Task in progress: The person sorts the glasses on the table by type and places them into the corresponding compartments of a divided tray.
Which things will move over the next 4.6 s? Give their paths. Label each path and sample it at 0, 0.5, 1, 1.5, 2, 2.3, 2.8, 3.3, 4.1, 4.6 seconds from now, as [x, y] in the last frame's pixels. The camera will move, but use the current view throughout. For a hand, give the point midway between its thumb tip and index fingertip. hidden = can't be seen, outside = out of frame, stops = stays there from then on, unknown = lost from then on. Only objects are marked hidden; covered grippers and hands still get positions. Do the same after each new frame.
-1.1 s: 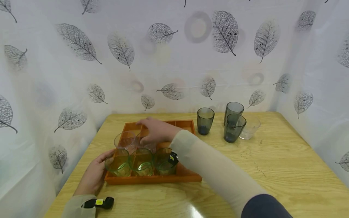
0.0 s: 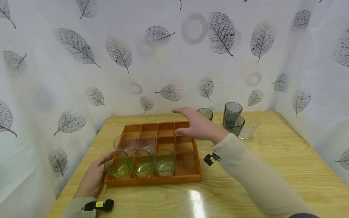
clear glass: [249, 128] [249, 128] [249, 128] [249, 128] [249, 128] [249, 128] [248, 127] [250, 129] [255, 126] [257, 122]
right hand: [173, 120] [207, 113] [239, 111] [250, 117] [248, 120] [246, 120] [247, 120] [248, 121] [252, 118] [255, 113]

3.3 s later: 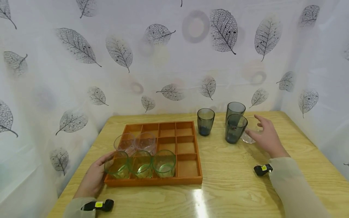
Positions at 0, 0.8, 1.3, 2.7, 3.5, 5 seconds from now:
clear glass: [251, 131] [257, 128] [259, 124] [232, 121] [185, 128] [166, 143]
right hand: [251, 122] [255, 118] [258, 114] [229, 110] [184, 121] [161, 138]

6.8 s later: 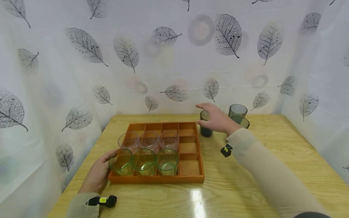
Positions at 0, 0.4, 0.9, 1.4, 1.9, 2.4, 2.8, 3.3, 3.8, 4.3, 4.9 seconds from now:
dark gray glass: [207, 124] [207, 124] [208, 123] [207, 123] [206, 123] [203, 125] [198, 116] [173, 103] [144, 103] [132, 116] [134, 126]
right hand: [196, 113] [202, 113] [204, 115] [204, 116] [205, 116] [202, 116] [197, 106] [171, 92] [140, 93] [127, 108] [128, 120]

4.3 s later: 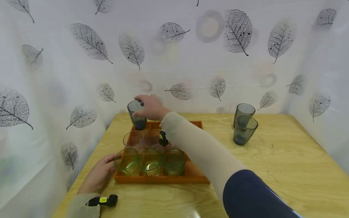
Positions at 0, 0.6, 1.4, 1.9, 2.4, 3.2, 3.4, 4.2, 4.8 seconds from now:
dark gray glass: [138, 115] [139, 125] stops
dark gray glass: [244, 131] [244, 131] [244, 131] [244, 131] [244, 131] [244, 131] [244, 131] [259, 134] [257, 134]
right hand: [132, 107] [133, 119] [139, 108] [158, 98] [190, 97] [238, 108] [242, 113] [243, 120] [243, 122]

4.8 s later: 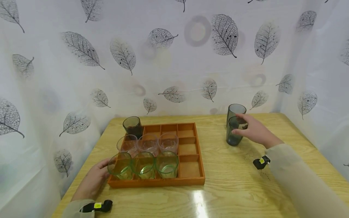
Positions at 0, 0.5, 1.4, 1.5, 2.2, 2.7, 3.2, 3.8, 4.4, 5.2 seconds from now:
dark gray glass: [236, 131] [233, 133] [213, 121] [208, 119] [177, 112] [154, 113] [149, 123] [149, 127] stops
right hand: [234, 122] [230, 123] [209, 112] [205, 110] [172, 101] [149, 104] [142, 115] [142, 122] [144, 116] [179, 101]

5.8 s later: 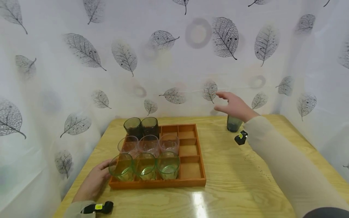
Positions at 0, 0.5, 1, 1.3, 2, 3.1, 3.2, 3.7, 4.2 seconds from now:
dark gray glass: [234, 122] [234, 122] [235, 119] [235, 119] [235, 119] [225, 122] [223, 121] [208, 116] [188, 114]
right hand: [214, 100] [234, 107] [237, 109] [236, 109] [235, 110] [224, 112] [222, 112] [205, 106] [184, 106]

